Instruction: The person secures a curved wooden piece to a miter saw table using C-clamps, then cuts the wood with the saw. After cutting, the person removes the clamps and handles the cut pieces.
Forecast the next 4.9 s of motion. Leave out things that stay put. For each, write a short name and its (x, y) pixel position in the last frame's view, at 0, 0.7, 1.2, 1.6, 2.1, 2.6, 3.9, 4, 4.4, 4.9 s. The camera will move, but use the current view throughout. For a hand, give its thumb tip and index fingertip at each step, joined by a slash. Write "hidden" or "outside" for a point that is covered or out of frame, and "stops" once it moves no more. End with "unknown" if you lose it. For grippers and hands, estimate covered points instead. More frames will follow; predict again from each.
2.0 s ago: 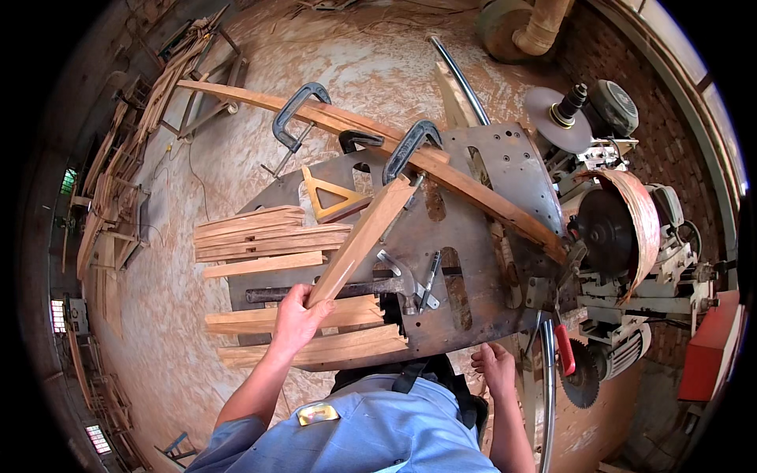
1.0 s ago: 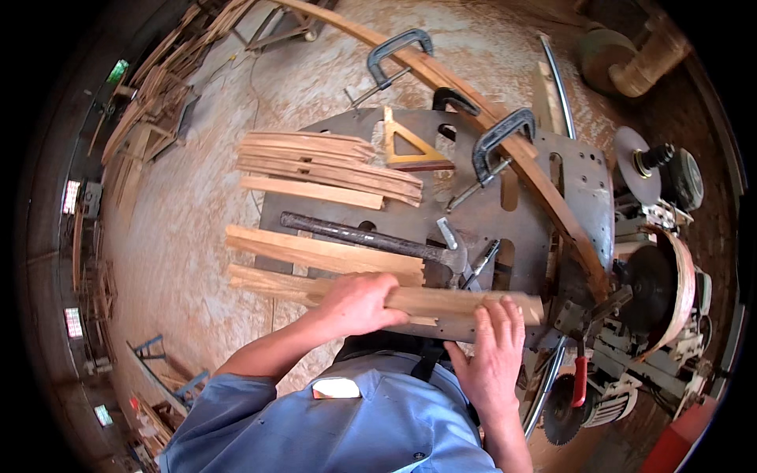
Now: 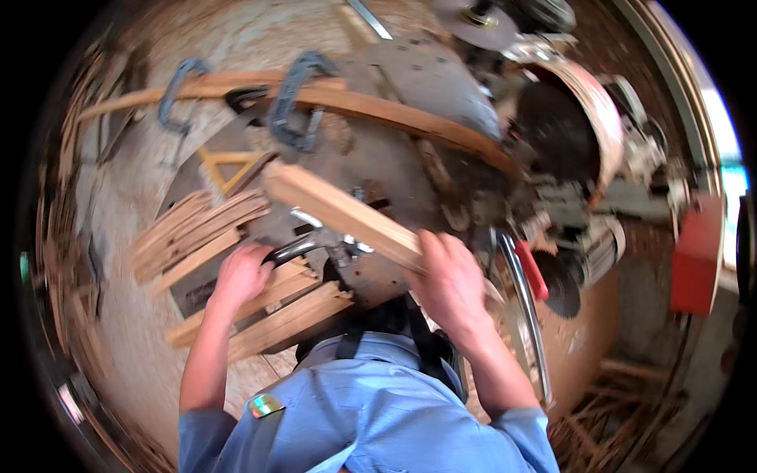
short curved wooden piece: (373, 229) (328, 219) (324, 209) (374, 184) (403, 183) (408, 194) (410, 197) (410, 196) (432, 200) (419, 184)
claw hammer: (284, 254) (273, 247) (274, 262) (269, 265) (202, 220) (220, 167) (234, 164) (228, 165) (205, 170) (240, 269)
left hand: (267, 265)/(268, 254) (285, 251)/(279, 251) (253, 276)/(261, 259) (252, 280)/(255, 266) (208, 243)/(202, 237) (240, 136)/(232, 147) (253, 131)/(245, 139) (252, 133)/(245, 141) (219, 161)/(214, 160) (239, 279)/(231, 263)
right hand: (408, 271)/(422, 236) (322, 234)/(321, 210) (363, 241)/(369, 207) (412, 252)/(430, 222) (425, 255)/(441, 231) (426, 263)/(443, 241) (426, 262)/(442, 242) (426, 263)/(442, 243) (439, 265)/(453, 246) (437, 257)/(446, 233)

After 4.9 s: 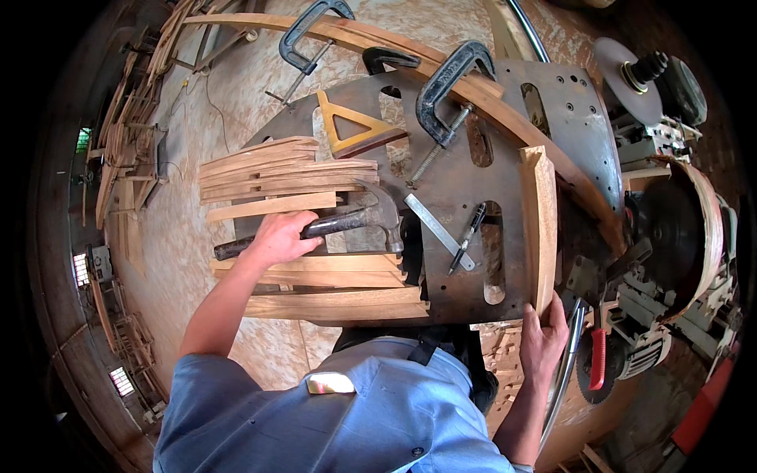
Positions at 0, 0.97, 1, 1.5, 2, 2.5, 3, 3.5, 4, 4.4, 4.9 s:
short curved wooden piece: (541, 231) (440, 241) (439, 240) (426, 224) (485, 130) (539, 162) (588, 255) (573, 238) (582, 240) stops
slotted metal sliding saw table: (459, 189) (459, 189) (459, 189) (459, 189) (459, 172) (471, 205) (477, 243) (478, 242) (482, 247) stops
left hand: (317, 241)/(315, 221) (313, 240)/(307, 219) (315, 242)/(310, 218) (400, 235)/(422, 211) (460, 138)/(480, 110) (535, 175)/(556, 158) (588, 268)/(601, 253) (585, 258)/(584, 239) (566, 272)/(591, 236) (564, 266)/(591, 231) (565, 265)/(591, 231)
right hand: (527, 308)/(543, 288) (472, 308)/(491, 282) (469, 307)/(489, 281) (486, 321)/(500, 306) (521, 291)/(513, 278) (517, 321)/(507, 304) (517, 354)/(505, 337) (511, 349)/(502, 333) (504, 343)/(497, 328) (502, 336)/(499, 323) (501, 334)/(504, 318)

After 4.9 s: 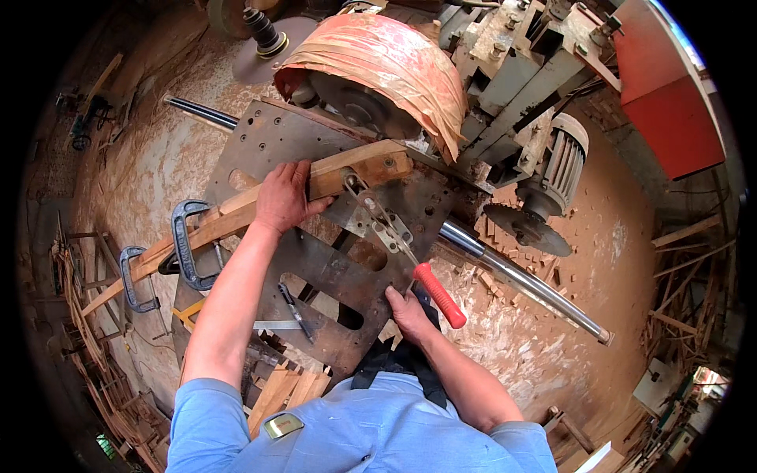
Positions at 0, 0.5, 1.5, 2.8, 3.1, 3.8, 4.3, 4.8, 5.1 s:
short curved wooden piece: (307, 171) (309, 169) (311, 168) (309, 170) (309, 174) (267, 187) (242, 312) (300, 235) (324, 234)
claw hammer: (224, 355) (224, 355) (224, 355) (224, 355) (224, 355) (224, 355) (224, 355) (269, 380) (219, 389)
slotted metal sliding saw table: (304, 255) (302, 254) (301, 254) (304, 256) (305, 259) (296, 269) stops
left hand: (326, 200)/(307, 161) (326, 199)/(307, 161) (325, 198)/(310, 161) (328, 199)/(311, 163) (323, 196)/(298, 171) (239, 213)/(226, 197) (214, 331)/(195, 319) (267, 387)/(253, 377) (215, 386)/(201, 382)
right hand: (385, 290)/(388, 276) (383, 288)/(387, 274) (383, 288)/(385, 272) (390, 288)/(385, 285) (393, 293)/(391, 287) (386, 332)/(399, 327) (324, 322)/(309, 292) (353, 300)/(358, 286) (369, 300)/(378, 288)

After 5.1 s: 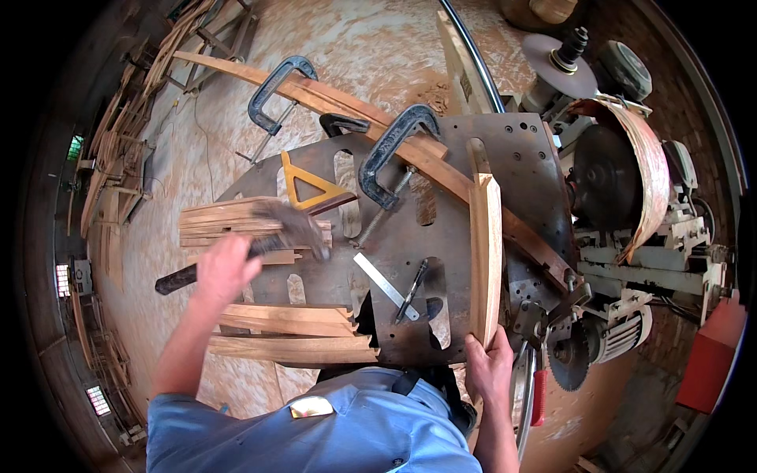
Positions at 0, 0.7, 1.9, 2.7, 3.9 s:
short curved wooden piece: (486, 259) (489, 278) (492, 275) (519, 277) (403, 287)
claw hammer: (246, 251) (307, 177) (304, 165) (283, 162) (268, 255)
left hand: (258, 258)/(247, 241) (355, 148)/(346, 147) (346, 140)/(342, 138) (311, 144)/(312, 133) (398, 292)/(426, 276)
right hand: (467, 336)/(476, 332) (468, 349)/(475, 345) (471, 346)/(478, 338) (483, 350)/(489, 343) (420, 325)/(441, 296)

